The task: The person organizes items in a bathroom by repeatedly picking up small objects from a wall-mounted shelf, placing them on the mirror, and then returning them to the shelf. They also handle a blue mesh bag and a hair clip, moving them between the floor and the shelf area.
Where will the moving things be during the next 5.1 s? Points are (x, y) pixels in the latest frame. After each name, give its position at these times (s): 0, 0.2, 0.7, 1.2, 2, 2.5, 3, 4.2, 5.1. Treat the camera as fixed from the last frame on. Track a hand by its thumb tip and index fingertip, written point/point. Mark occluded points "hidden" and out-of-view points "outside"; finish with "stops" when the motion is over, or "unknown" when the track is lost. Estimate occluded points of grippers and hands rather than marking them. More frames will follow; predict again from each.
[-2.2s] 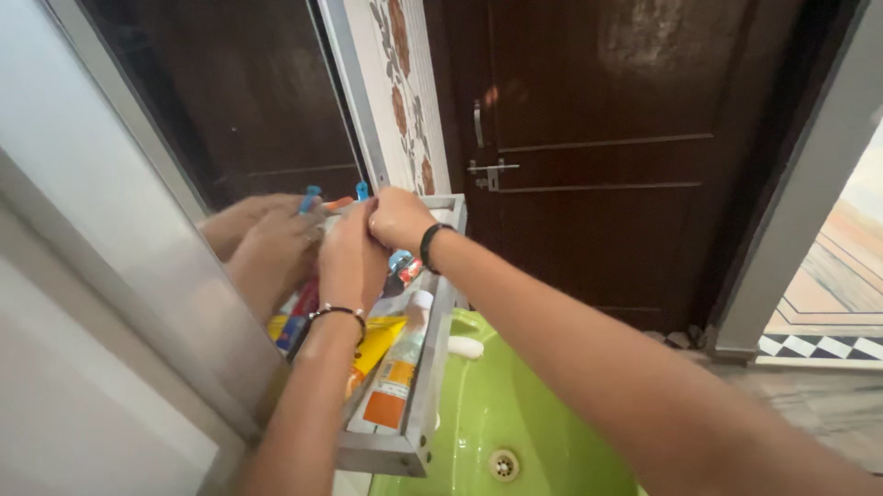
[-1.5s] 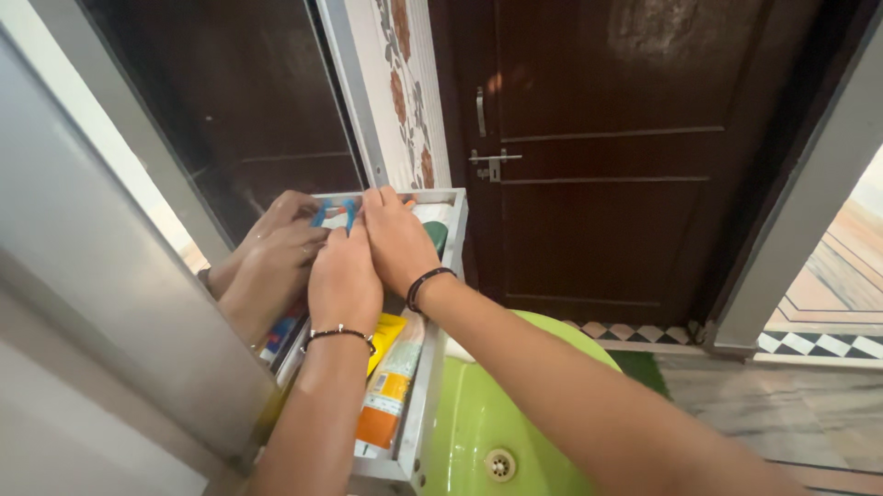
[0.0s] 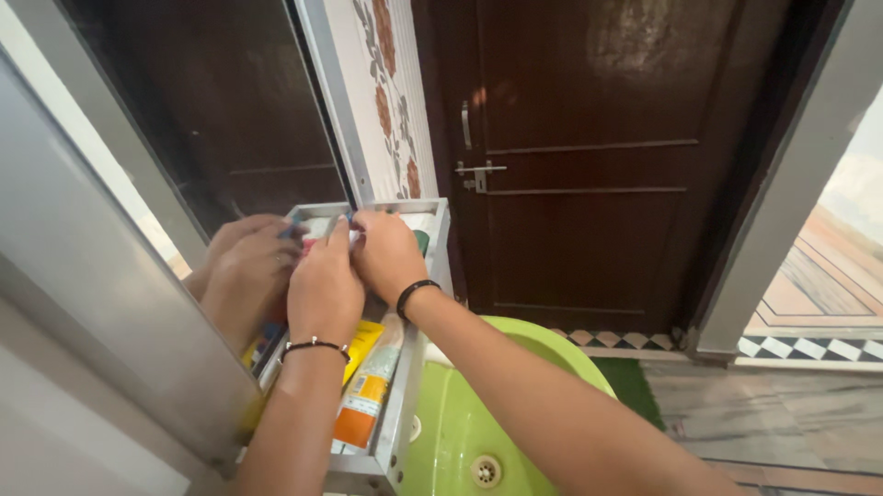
blue plastic clip: (349, 219) hidden hidden hidden (414, 309) hidden hidden hidden hidden
left hand: (346, 251)/(344, 217) (372, 269)/(376, 223) (379, 280)/(384, 225) (344, 271)/(311, 195) (602, 248)/(609, 139) (763, 250)/(813, 142) (827, 253)/(850, 158) (824, 231)/(820, 164) (781, 263)/(764, 206)
right hand: (360, 232)/(356, 233) (390, 229)/(380, 217) (393, 251)/(387, 236) (390, 255)/(387, 203) (638, 248)/(665, 153) (819, 253)/(858, 153) (860, 247)/outside (831, 229)/(852, 166) (797, 246)/(813, 200)

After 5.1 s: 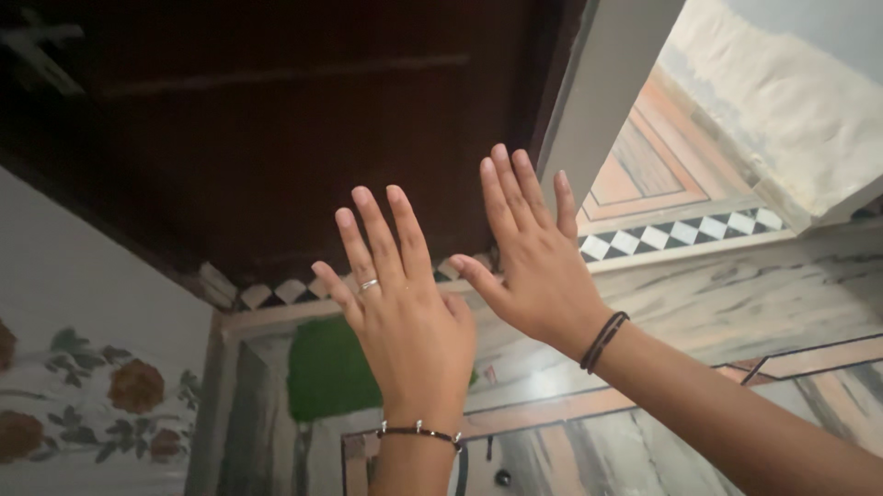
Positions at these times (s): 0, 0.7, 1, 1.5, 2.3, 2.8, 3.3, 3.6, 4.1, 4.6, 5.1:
black claw hair clip: (504, 478) (504, 478) (504, 478) (504, 478) hidden hidden (513, 492) (510, 481) (510, 461) (458, 403) (447, 379)
left hand: (434, 288)/(389, 189) (439, 371)/(410, 288) (447, 423)/(417, 346) (496, 468)/(451, 395) outside/(486, 448) outside/(490, 440) (519, 488)/(513, 441) (518, 471)/(510, 436) (520, 473)/(479, 410) (454, 472)/(408, 426) outside/(376, 441)
right hand: (455, 260)/(493, 160) (460, 347)/(472, 278) (459, 403)/(462, 335) (477, 441)/(473, 380) (493, 466)/(484, 447) (503, 458)/(509, 467) (504, 453)/(508, 456) (507, 449)/(508, 451) (509, 440)/(504, 441) (467, 443)/(464, 436) (446, 493)/(448, 488)

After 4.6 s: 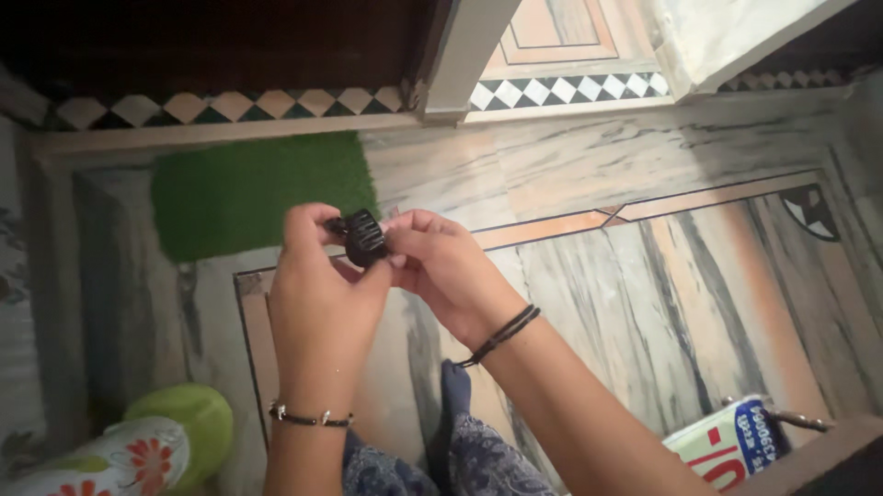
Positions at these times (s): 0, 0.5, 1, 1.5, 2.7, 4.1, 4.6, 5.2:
black claw hair clip: (363, 237) (399, 388) hidden hidden hidden hidden hidden hidden
left hand: (388, 254)/(336, 222) (415, 297)/(339, 175) unknown
right hand: (393, 237)/(389, 232) (407, 228)/(406, 228) (486, 440)/(383, 279) unknown

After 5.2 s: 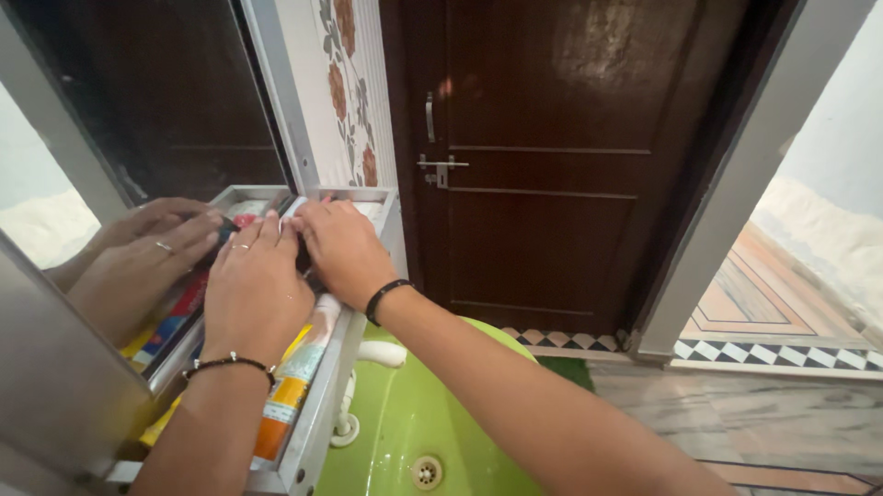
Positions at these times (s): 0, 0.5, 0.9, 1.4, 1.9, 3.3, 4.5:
black claw hair clip: (302, 256) (285, 263) (264, 271) hidden hidden hidden hidden
left hand: (288, 268)/(287, 224) (311, 236)/(266, 140) (403, 242)/(349, 143) (561, 236)/(517, 136) (703, 244)/(679, 138) (737, 250)/(706, 198) (718, 405)/(691, 363)
right hand: (303, 227)/(304, 226) (320, 212)/(331, 147) (392, 218)/(426, 135) (551, 215)/(589, 132) (700, 221)/(741, 143) (735, 242)/(758, 197) (713, 390)/(703, 356)

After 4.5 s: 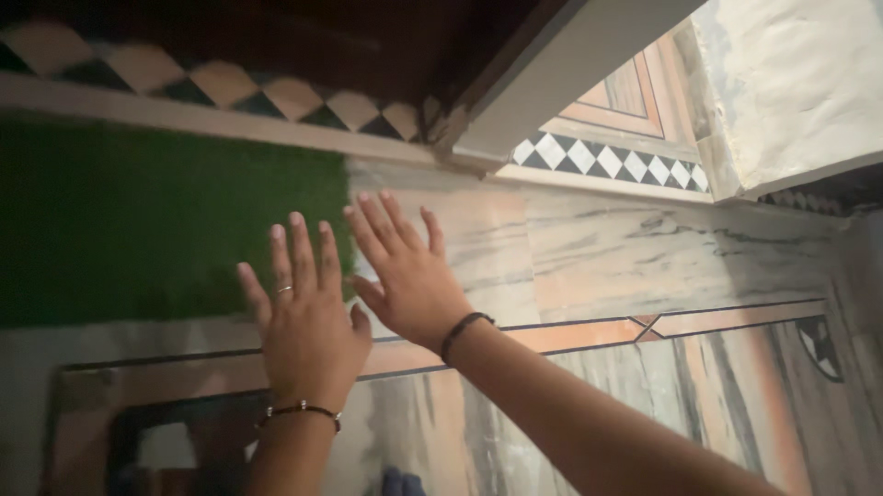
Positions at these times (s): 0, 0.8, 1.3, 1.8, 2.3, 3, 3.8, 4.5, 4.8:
translucent pink hair clip: hidden (405, 250) (388, 291) (389, 306) (333, 357) hidden hidden hidden hidden
left hand: (355, 309)/(323, 226) (377, 326)/(367, 266) (396, 336)/(373, 271) (382, 325)/(376, 282) (345, 377)/(331, 321) unknown
right hand: (354, 281)/(351, 210) (373, 281)/(374, 267) (394, 297)/(380, 282) (380, 316)/(372, 294) (340, 367)/(335, 334) unknown

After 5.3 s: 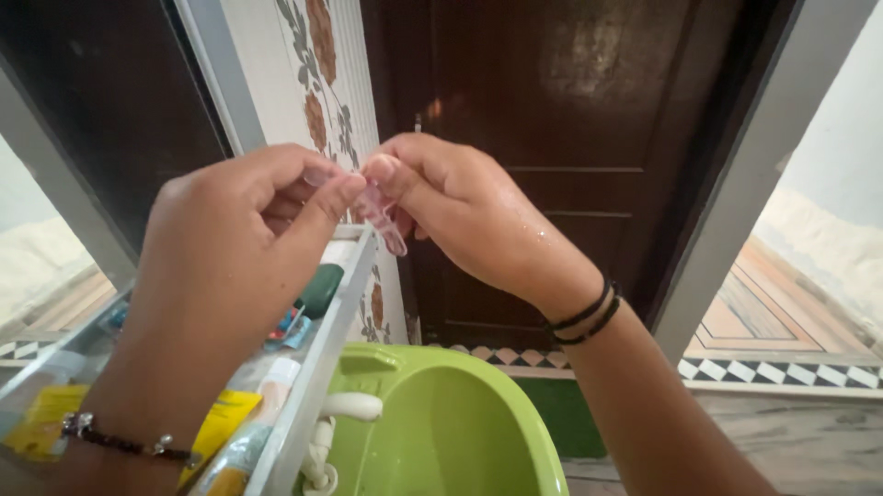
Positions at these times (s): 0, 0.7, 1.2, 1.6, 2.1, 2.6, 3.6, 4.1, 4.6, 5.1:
translucent pink hair clip: (370, 204) (314, 199) (313, 244) (296, 252) hidden hidden (293, 242) (293, 242) hidden hidden
orange toothbrush: hidden hidden hidden hidden hidden hidden (256, 175) (131, 26) hidden hidden
left hand: (354, 192)/(339, 185) (298, 213)/(297, 200) (273, 266)/(282, 259) (284, 266)/(291, 265) (293, 275)/(284, 272) (289, 258)/(280, 250) (219, 150)/(200, 111) outside unknown
right hand: (376, 171)/(368, 198) (316, 195)/(300, 181) (321, 251)/(308, 238) (307, 258)/(294, 252) (305, 267)/(283, 255) (308, 268)/(296, 261) (264, 187)/(259, 174) (126, 41)/(114, 33) unknown

